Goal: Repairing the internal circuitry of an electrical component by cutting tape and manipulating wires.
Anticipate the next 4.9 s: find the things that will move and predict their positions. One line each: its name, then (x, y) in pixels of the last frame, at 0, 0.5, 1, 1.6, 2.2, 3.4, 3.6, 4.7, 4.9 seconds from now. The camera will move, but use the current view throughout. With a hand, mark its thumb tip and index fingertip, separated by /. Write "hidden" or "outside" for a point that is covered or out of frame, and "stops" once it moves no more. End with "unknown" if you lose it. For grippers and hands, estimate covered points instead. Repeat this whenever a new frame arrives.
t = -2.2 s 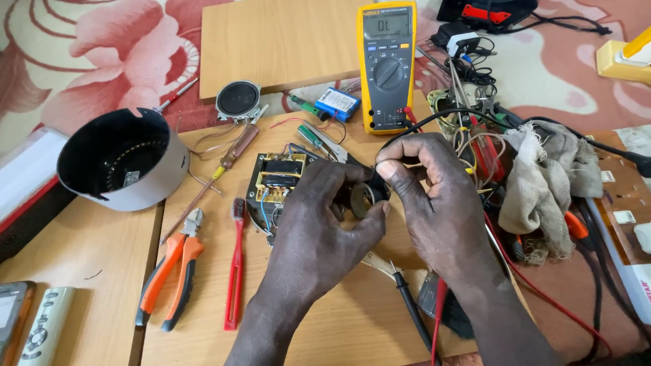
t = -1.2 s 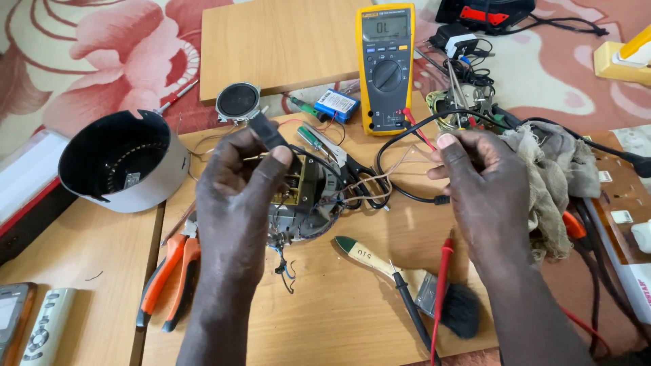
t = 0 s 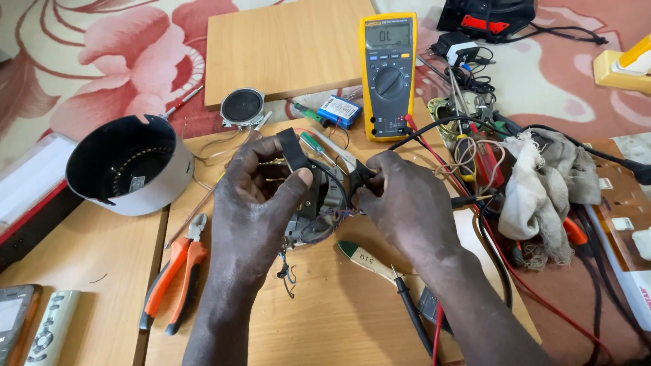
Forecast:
roll of black electrical tape: (295, 166) (303, 171) (328, 186) (293, 170) (296, 174) (329, 190) (334, 194) (300, 174) (303, 177)
black-handled scissors: (353, 167) (399, 104) (365, 109) (383, 170) (387, 178) (356, 127) (362, 127) (395, 183) (394, 189)
left hand: (305, 183)/(294, 146) (309, 187)/(302, 153) (335, 210)/(330, 161) (298, 194)/(287, 150) (300, 201)/(297, 157) (335, 216)/(320, 162) (337, 219)/(328, 164) (299, 191)/(304, 165) (302, 197)/(305, 165)
right hand: (364, 197)/(374, 171) (398, 152)/(409, 103) (339, 165)/(362, 114) (415, 224)/(403, 162) (425, 223)/(407, 169) (353, 185)/(362, 136) (354, 183)/(362, 135) (421, 232)/(402, 186) (425, 232)/(401, 191)

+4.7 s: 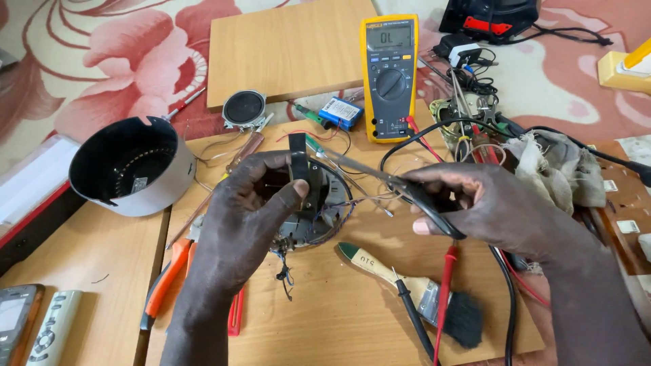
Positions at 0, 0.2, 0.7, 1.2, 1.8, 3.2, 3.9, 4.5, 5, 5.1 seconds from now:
roll of black electrical tape: (300, 175) (303, 178) (305, 181) (306, 184) (309, 191) (331, 217) (330, 214) stops
black-handled scissors: (395, 183) (394, 190) (393, 192) (388, 193) (379, 188) (372, 156) stops
cut piece of black tape: hidden hidden hidden hidden (312, 165) (346, 186) (352, 190) (357, 193) stops
thin brown wires: (368, 198) (368, 198) (368, 198) (368, 198) (368, 198) (368, 198) (358, 194) (374, 184) (368, 190) (368, 188)
left hand: (299, 191)/(304, 166) (302, 197)/(305, 165) (303, 199)/(306, 169) (305, 204)/(307, 174) (308, 207)/(315, 173) (327, 236)/(343, 201) (313, 186)/(325, 215) (349, 204)/(350, 196) (352, 208)/(353, 202) (350, 211)/(347, 203)
right hand: (422, 232)/(403, 186) (426, 232)/(401, 191) (430, 236)/(412, 195) (423, 235)/(397, 189) (406, 224)/(386, 187) (400, 175)/(395, 158) (367, 202)/(355, 156) (369, 197)/(365, 164) (374, 200)/(373, 189) (376, 196)/(375, 187)

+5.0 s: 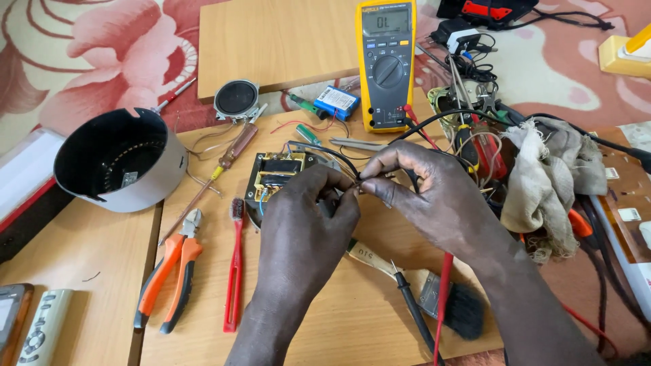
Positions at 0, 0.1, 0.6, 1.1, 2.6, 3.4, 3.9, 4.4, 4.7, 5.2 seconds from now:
roll of black electrical tape: (328, 206) (330, 206) (322, 205) (323, 206) (304, 200) (313, 206) (309, 206) (317, 211) (313, 209) (308, 207)
cut piece of black tape: (357, 185) (356, 186) (353, 185) (343, 187) (346, 181) (342, 179) (345, 187) (349, 186) (352, 185) (356, 185)
left hand: (348, 200)/(349, 195) (346, 205)/(343, 196) (340, 200)/(338, 193) (341, 203)/(337, 197) (333, 186)/(341, 180) (336, 200)/(332, 197) (331, 198)/(325, 188) (336, 205)/(335, 192) (340, 202)/(339, 192) (346, 198)/(344, 190)
right hand: (370, 193)/(370, 181) (372, 189)/(372, 180) (372, 191)/(368, 181) (358, 192)/(352, 181) (361, 190)/(357, 176) (356, 184)/(350, 178) (354, 201)/(364, 167) (357, 197)/(378, 180) (365, 197)/(390, 178) (372, 196)/(394, 177)

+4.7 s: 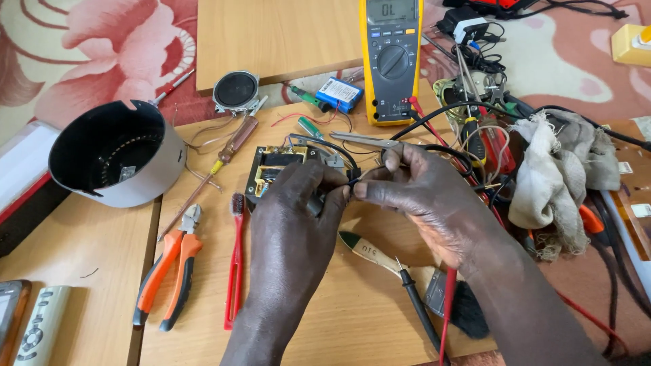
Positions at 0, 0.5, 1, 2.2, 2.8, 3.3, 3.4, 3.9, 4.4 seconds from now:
left hand: (342, 199)/(340, 188) (348, 194)/(346, 185) (345, 198)/(341, 173) (348, 199)/(340, 193) (348, 198)/(342, 179) (338, 195)/(336, 185) (337, 193)/(337, 187) (338, 189)/(343, 185) (337, 192)/(341, 182)
right hand: (367, 193)/(392, 174) (374, 192)/(396, 172) (372, 200)/(393, 172) (371, 201)/(395, 175) (369, 204)/(392, 175) (383, 182)/(396, 162) (384, 179)/(393, 166) (364, 197)/(367, 185) (362, 191)/(369, 179)

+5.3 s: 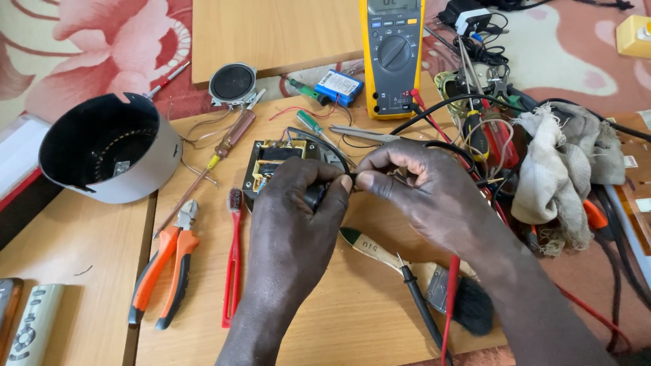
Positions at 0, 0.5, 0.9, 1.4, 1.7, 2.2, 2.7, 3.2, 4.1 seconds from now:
roll of black electrical tape: (313, 196) (311, 194) (312, 196) (312, 195) (310, 196) (310, 193) (302, 190) (270, 178) (333, 180)
thin brown wires: (395, 174) (398, 177) (397, 176) (395, 175) (395, 175) (394, 177) (387, 169) (366, 187) (366, 187)
left hand: (345, 185)/(340, 186) (345, 182)/(341, 182) (350, 186)/(343, 181) (344, 189)/(345, 176) (348, 188)/(344, 175) (346, 185)/(344, 177) (336, 179)/(338, 175) (219, 148)/(274, 114) (374, 191)/(329, 116)
right hand: (364, 186)/(362, 179) (361, 188)/(363, 175) (366, 185)/(366, 179) (360, 186)/(358, 166) (360, 187)/(361, 173) (358, 188)/(361, 177) (354, 181)/(360, 173) (372, 153)/(367, 132) (357, 195)/(354, 155)

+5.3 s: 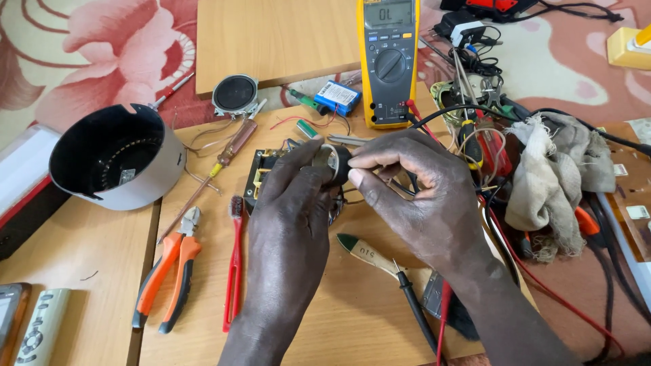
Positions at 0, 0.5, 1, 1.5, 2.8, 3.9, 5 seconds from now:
roll of black electrical tape: (334, 165) (337, 167) (339, 174) (359, 203) (346, 193) (280, 165) (285, 178)
black-handled scissors: (361, 141) (361, 141) (361, 141) (361, 141) (361, 141) (395, 147) (379, 188)
left hand: (326, 201)/(335, 170) (336, 201)/(342, 176) (344, 197)/(337, 189) (377, 218)/(355, 182) (361, 205)/(342, 184) (290, 188)/(276, 148) (287, 210)/(284, 154)
right hand: (357, 181)/(357, 168) (364, 179)/(384, 161) (368, 206)/(398, 190) (377, 186)/(391, 163) (398, 161)/(403, 150) (425, 180)/(419, 144) (430, 229)/(401, 191)

